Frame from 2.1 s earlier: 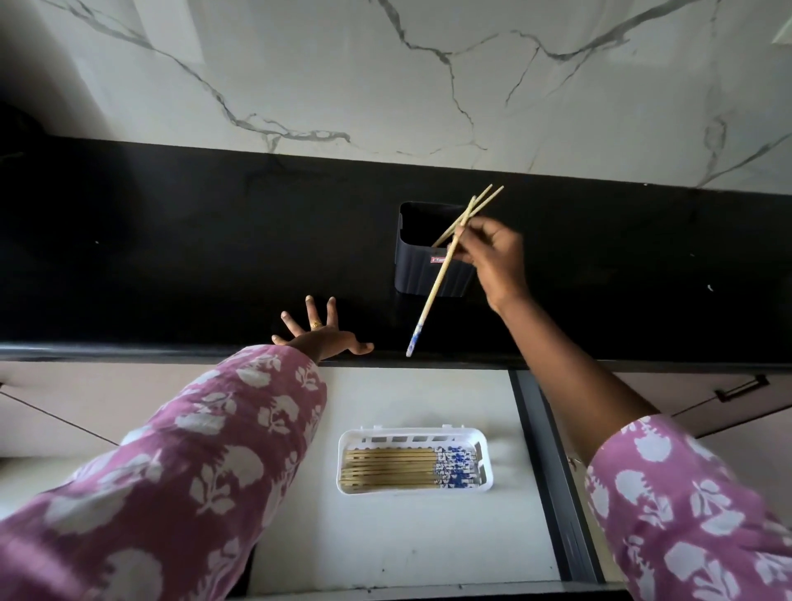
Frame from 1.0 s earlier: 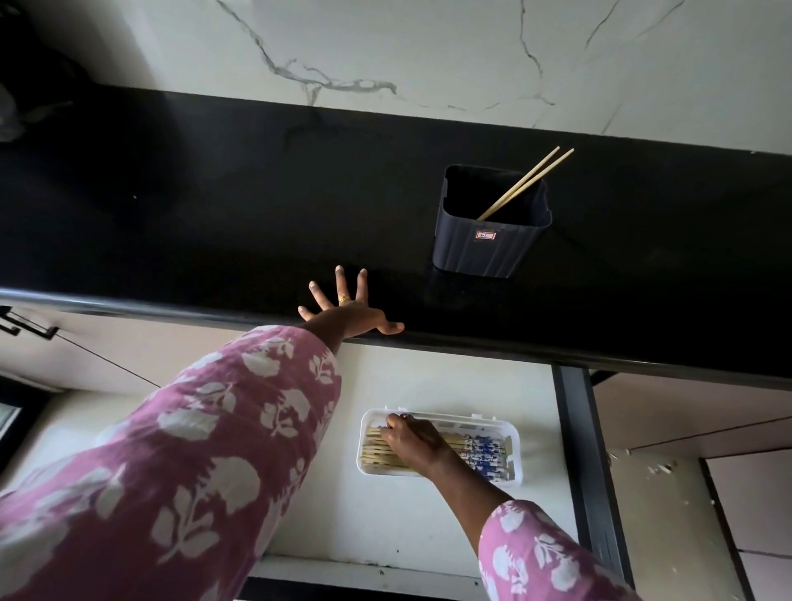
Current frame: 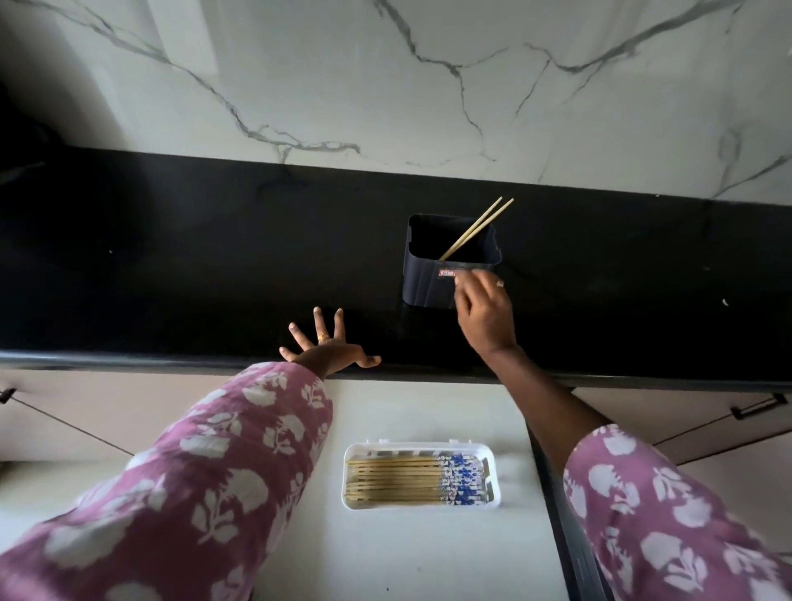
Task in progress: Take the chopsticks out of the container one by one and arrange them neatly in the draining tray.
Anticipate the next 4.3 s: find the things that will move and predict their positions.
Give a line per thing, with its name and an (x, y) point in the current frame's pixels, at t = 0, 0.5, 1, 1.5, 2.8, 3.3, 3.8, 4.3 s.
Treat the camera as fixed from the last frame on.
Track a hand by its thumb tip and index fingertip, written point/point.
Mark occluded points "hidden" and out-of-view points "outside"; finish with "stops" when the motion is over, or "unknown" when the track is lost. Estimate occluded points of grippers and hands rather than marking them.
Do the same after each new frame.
wooden chopstick with blue patterned end: (478, 230) (477, 231) (482, 229) (517, 201) (419, 473) hidden hidden hidden
right hand: (465, 274)/(458, 274) (491, 205)/(501, 218) (494, 210)/(497, 213) (551, 158)/(549, 166) (378, 477)/(362, 469) (380, 453)/(374, 451) (473, 259)/(466, 259) (487, 218)/(503, 227)

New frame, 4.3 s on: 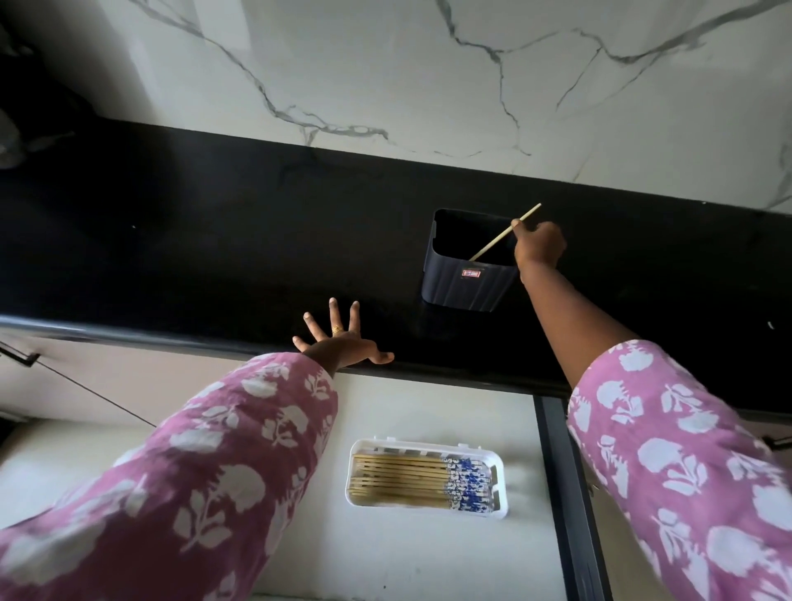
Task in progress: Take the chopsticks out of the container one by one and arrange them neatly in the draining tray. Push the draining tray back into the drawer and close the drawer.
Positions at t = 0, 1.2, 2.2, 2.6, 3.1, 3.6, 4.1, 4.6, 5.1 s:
wooden chopstick with blue patterned end: (505, 233) (497, 222) (452, 325) (419, 456) (419, 466) hidden hidden hidden hidden
left hand: (395, 354)/(356, 307) (391, 356)/(354, 305) (395, 356)/(357, 308) (395, 354)/(357, 308) (394, 353)/(356, 307) (393, 355)/(355, 306) (393, 356)/(356, 304) (340, 469)/(328, 435) (332, 508)/(341, 515)
right hand: (517, 218)/(533, 229) (519, 194)/(519, 194) (457, 276)/(453, 272) (372, 449)/(360, 443) (371, 465)/(355, 458) (372, 473)/(371, 488) (381, 467)/(381, 466) (504, 495)/(517, 474) (504, 520)/(493, 507)

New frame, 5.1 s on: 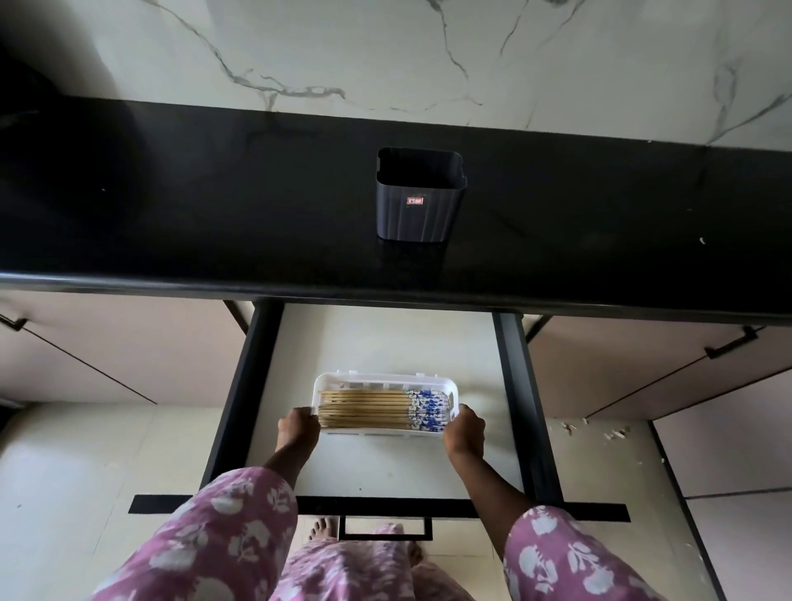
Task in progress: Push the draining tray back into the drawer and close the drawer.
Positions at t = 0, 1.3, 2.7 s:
white plastic draining tray: (385, 404) (381, 445) hidden
kitchen drawer with black handle: (385, 409) (381, 434) (392, 332)
left hand: (308, 424)/(317, 431) (297, 489)/(265, 507) (316, 320)/(310, 327)
right hand: (463, 422)/(455, 416) (445, 504)/(503, 503) (451, 326)/(488, 327)

